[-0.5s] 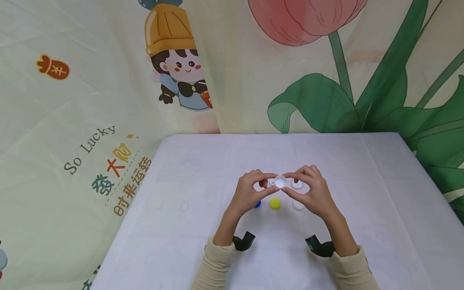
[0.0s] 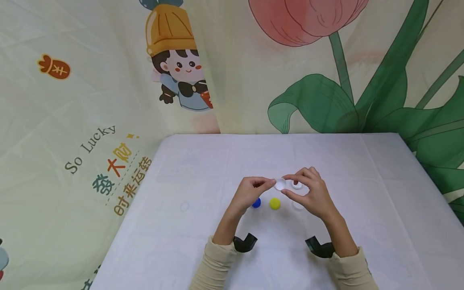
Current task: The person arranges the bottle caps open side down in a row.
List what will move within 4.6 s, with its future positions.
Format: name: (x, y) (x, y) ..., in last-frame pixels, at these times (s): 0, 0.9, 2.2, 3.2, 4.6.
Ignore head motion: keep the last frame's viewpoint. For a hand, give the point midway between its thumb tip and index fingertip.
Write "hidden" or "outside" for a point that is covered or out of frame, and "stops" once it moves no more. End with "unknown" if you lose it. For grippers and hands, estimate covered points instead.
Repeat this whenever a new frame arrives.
small plain white bottle cap: (280, 184) (281, 181) (275, 176) (258, 181) hidden
white bottle cap with gray logo: (274, 183) (274, 183) (274, 183) hidden (280, 175)
left hand: (263, 181) (265, 181) (260, 177) (243, 181) (265, 175)
right hand: (271, 184) (273, 184) (266, 177) (248, 182) (269, 176)

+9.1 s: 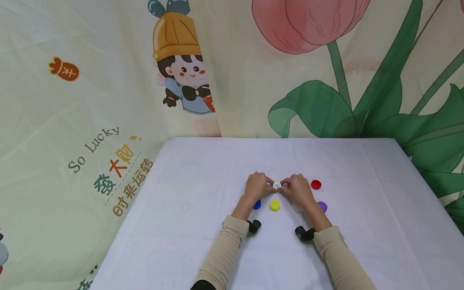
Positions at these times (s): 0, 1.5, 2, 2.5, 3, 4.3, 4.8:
left hand: (263, 185) (281, 180) (281, 183) (279, 182) (278, 182) (281, 183) (286, 176)
right hand: (266, 185) (286, 180) (290, 184) (288, 185) (287, 185) (290, 183) (294, 176)

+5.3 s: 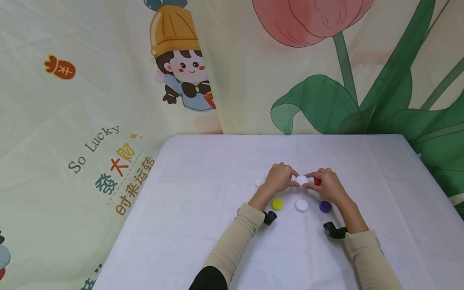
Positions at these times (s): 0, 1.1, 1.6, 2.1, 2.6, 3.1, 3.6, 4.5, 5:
red bottle cap: (318, 182) (318, 182) (320, 183) (326, 175) (325, 186) (322, 187) stops
left hand: (286, 180) (302, 180) (306, 180) (311, 176) (309, 187) (302, 186) stops
right hand: (291, 180) (309, 181) (310, 183) (316, 176) (317, 188) (312, 189) (311, 188) stops

